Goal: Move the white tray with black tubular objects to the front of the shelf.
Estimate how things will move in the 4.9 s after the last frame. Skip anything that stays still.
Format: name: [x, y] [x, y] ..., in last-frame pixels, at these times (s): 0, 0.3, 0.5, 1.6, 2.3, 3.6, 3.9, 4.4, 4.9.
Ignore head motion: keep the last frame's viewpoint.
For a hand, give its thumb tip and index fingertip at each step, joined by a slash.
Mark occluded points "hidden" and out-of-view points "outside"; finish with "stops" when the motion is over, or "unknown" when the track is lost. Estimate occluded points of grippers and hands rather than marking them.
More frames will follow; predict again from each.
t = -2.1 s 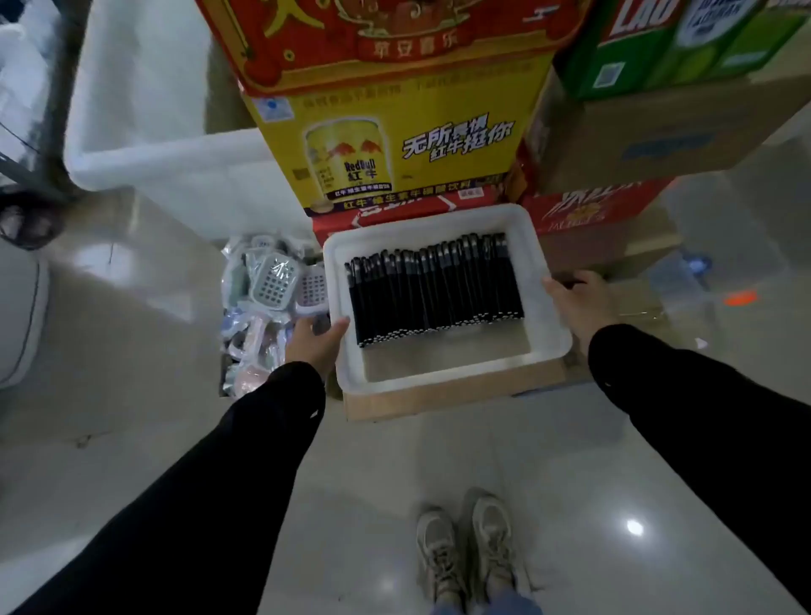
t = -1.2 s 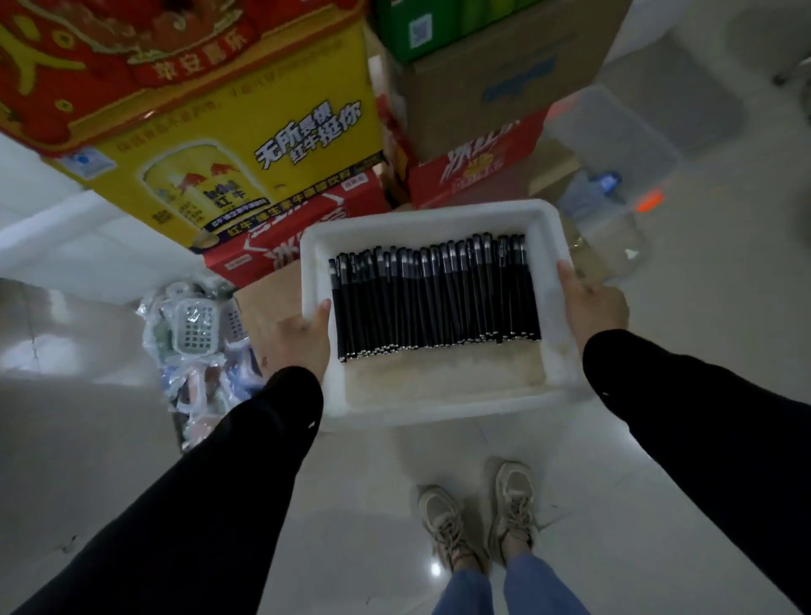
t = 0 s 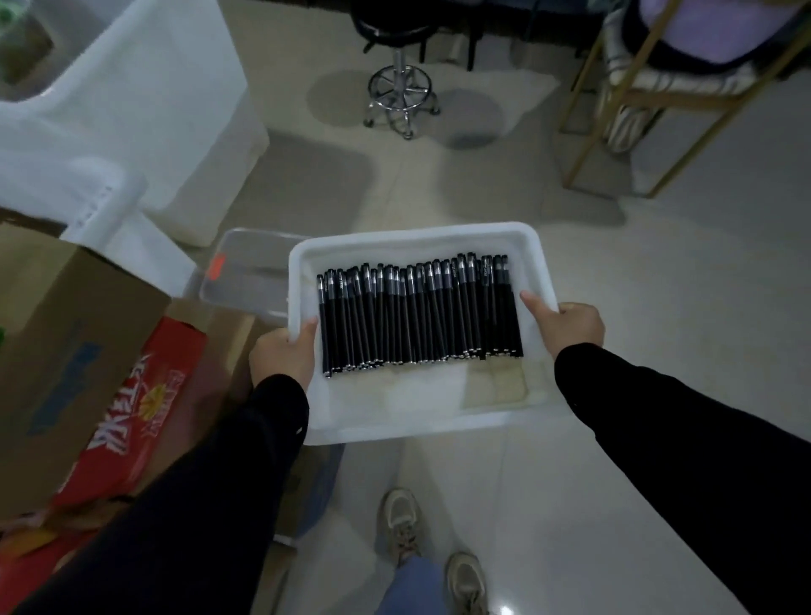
white plastic tray of black pens: [422, 332] [439, 253] [454, 205] [451, 5] outside outside outside outside outside
left hand: [312, 316]/[312, 353] [340, 225]/[333, 259] [364, 172]/[352, 206] outside outside outside outside outside outside
right hand: [523, 292]/[556, 327] [535, 221]/[560, 250] [543, 175]/[564, 200] outside/[528, 8] outside outside outside outside outside

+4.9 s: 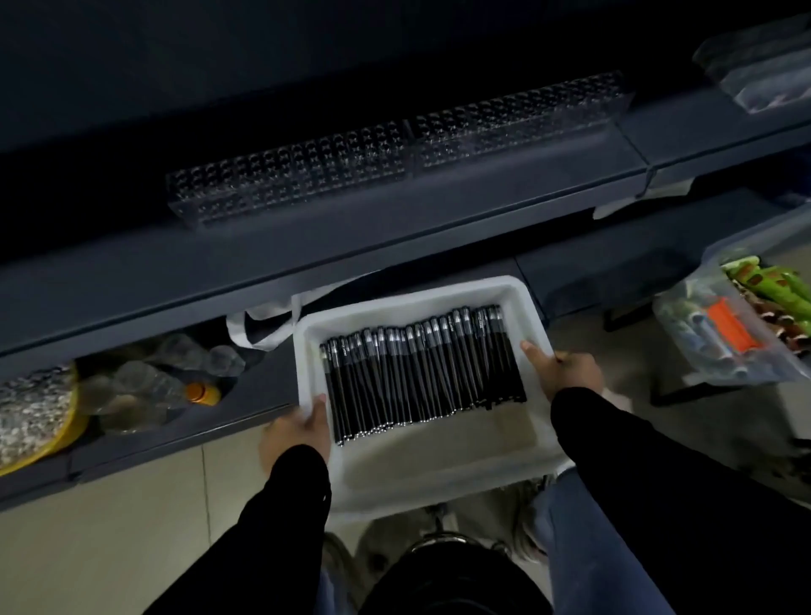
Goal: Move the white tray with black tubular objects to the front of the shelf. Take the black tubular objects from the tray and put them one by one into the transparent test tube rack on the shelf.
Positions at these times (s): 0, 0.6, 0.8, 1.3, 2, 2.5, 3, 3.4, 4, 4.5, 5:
white plastic tray of black pens: [428, 396] [432, 393] [434, 400] [441, 401] stops
black pen with clear cap: hidden hidden hidden hidden hidden hidden hidden [471, 365] [342, 204] [136, 95] [146, 151]
left hand: [316, 391]/[305, 425] [350, 402]/[348, 426] [352, 408]/[349, 429] [358, 404]/[360, 424] [373, 408]/[350, 401] [386, 378]/[377, 371] [361, 398]/[350, 370] [356, 395]/[334, 362] [219, 240]/[159, 215] [224, 210]/[172, 180] [215, 208]/[168, 180]
right hand: [525, 338]/[541, 369] [497, 341]/[512, 367] [498, 351]/[510, 372] [506, 352]/[521, 372] [494, 363]/[523, 352] [454, 346]/[464, 339] [456, 347]/[467, 338] [453, 345]/[461, 344] [311, 162]/[327, 123] [100, 44]/outside [117, 127]/[102, 83]

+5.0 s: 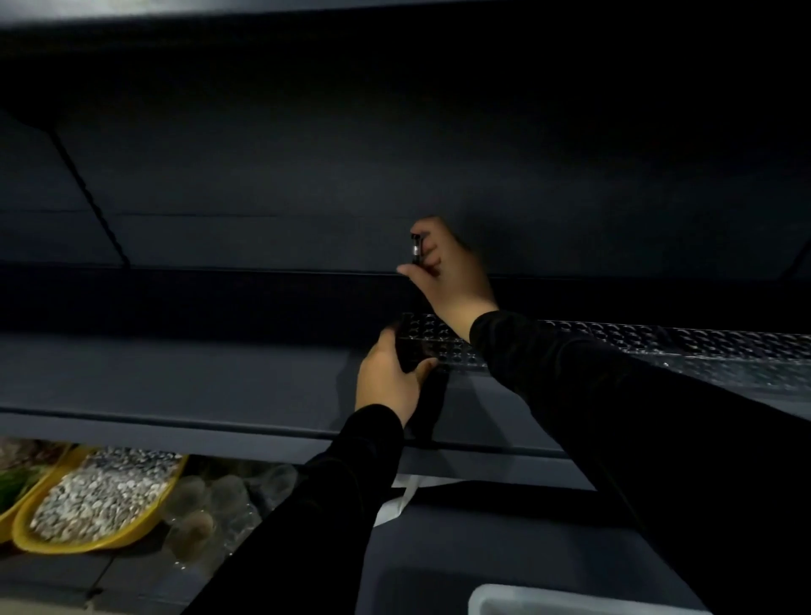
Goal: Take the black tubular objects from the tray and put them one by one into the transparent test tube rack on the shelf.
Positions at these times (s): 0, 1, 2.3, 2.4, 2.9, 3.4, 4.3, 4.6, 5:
black pen with clear cap: [416, 287] [407, 313] stops
black pen with clear cap: hidden hidden hidden hidden outside outside [447, 262] [423, 315] [431, 310]
left hand: [430, 353]/[399, 317] [451, 422]/[394, 374] outside outside outside outside [437, 381]/[393, 327] [434, 378]/[394, 327] [430, 427]/[393, 379]
right hand: [401, 264]/[409, 233] [647, 543]/[665, 496] outside outside outside outside/[597, 608] [452, 234]/[450, 199] [422, 295]/[408, 263] [529, 359]/[518, 319]

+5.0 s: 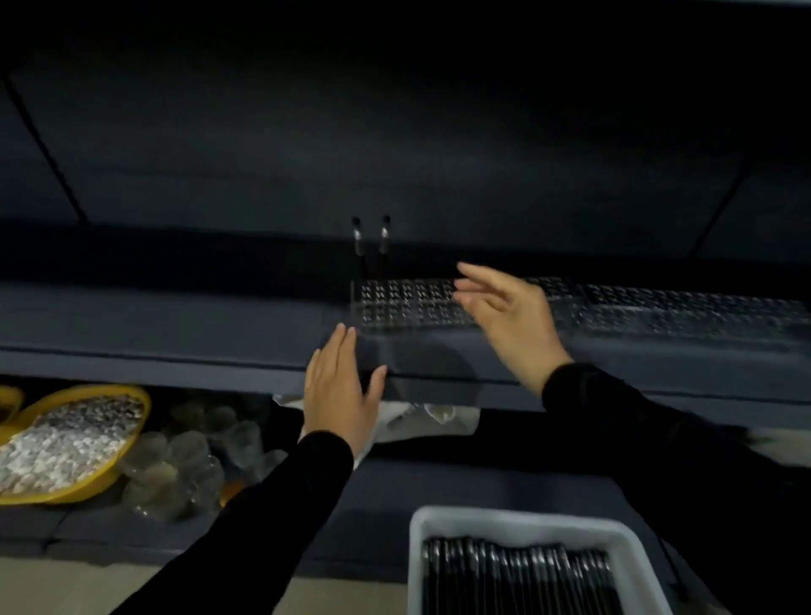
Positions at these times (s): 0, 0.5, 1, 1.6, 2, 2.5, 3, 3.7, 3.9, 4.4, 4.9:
black pen with clear cap: hidden hidden [520, 604] [510, 414] [422, 216] [390, 263] stops
black pen with clear cap: hidden hidden hidden hidden hidden hidden hidden hidden hidden [504, 610] [554, 486]
left hand: [381, 364]/[350, 323] outside/[406, 551] outside/[405, 553] [433, 482]/[393, 422] [392, 322]/[348, 273] [388, 322]/[350, 268] [376, 376]/[351, 344] outside/[398, 543] outside/[399, 540] outside/[406, 539] [387, 401]/[362, 370]
right hand: [463, 299]/[455, 265] [507, 603]/[513, 593] [517, 587]/[515, 570] [502, 403]/[509, 377] [424, 201]/[431, 143] [394, 260]/[383, 216] [492, 344]/[486, 297] [497, 597]/[505, 585] [492, 578]/[498, 569] [494, 577]/[499, 568] [544, 459]/[541, 412]

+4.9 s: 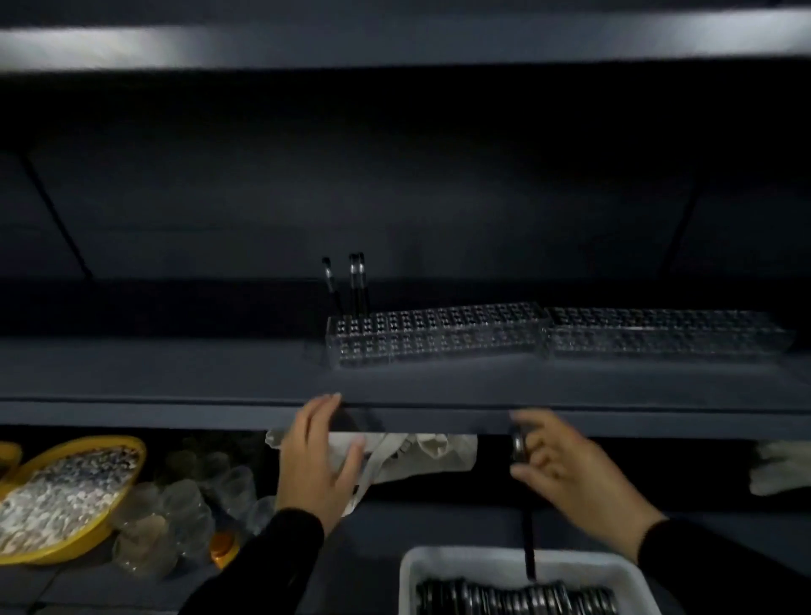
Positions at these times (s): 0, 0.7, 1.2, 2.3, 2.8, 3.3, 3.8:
black pen with clear cap: [525, 505] [386, 259] [371, 294] stops
black pen with clear cap: hidden hidden hidden hidden outside [484, 347] [402, 251]
left hand: [358, 427]/[335, 398] [352, 352]/[328, 308] [352, 347]/[326, 306] outside/[382, 600] outside/[385, 583] [351, 390]/[327, 361] [343, 353]/[326, 311]
right hand: [513, 478]/[505, 429] [381, 239]/[393, 206] [369, 287]/[365, 246] outside/[546, 610] outside [468, 325]/[473, 320] [396, 238]/[401, 188]

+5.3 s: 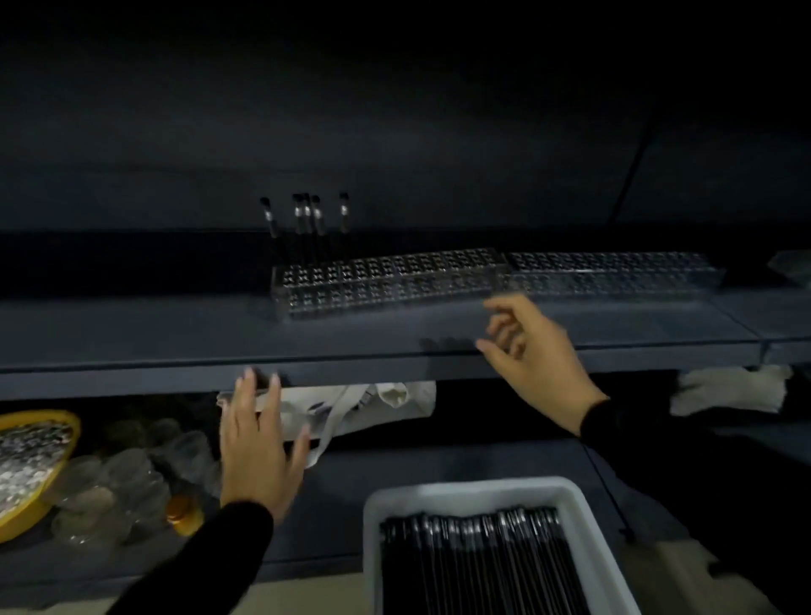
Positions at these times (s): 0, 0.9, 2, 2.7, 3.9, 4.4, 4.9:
black pen with clear cap: hidden [507, 565] [364, 192] [359, 210] [357, 237] stops
black pen with clear cap: hidden hidden hidden hidden hidden [540, 567] [520, 538]
left hand: [303, 419]/[271, 380] [388, 580]/[352, 519] [297, 306]/[277, 264] [295, 306]/[277, 264] [343, 434]/[331, 394] [380, 580]/[361, 504] [391, 585]/[370, 499]
right hand: [478, 341]/[481, 309] [502, 540]/[495, 515] [359, 149]/[370, 125] [353, 167]/[360, 151] [484, 361]/[484, 332] [520, 537]/[523, 516] [506, 514]/[500, 470]

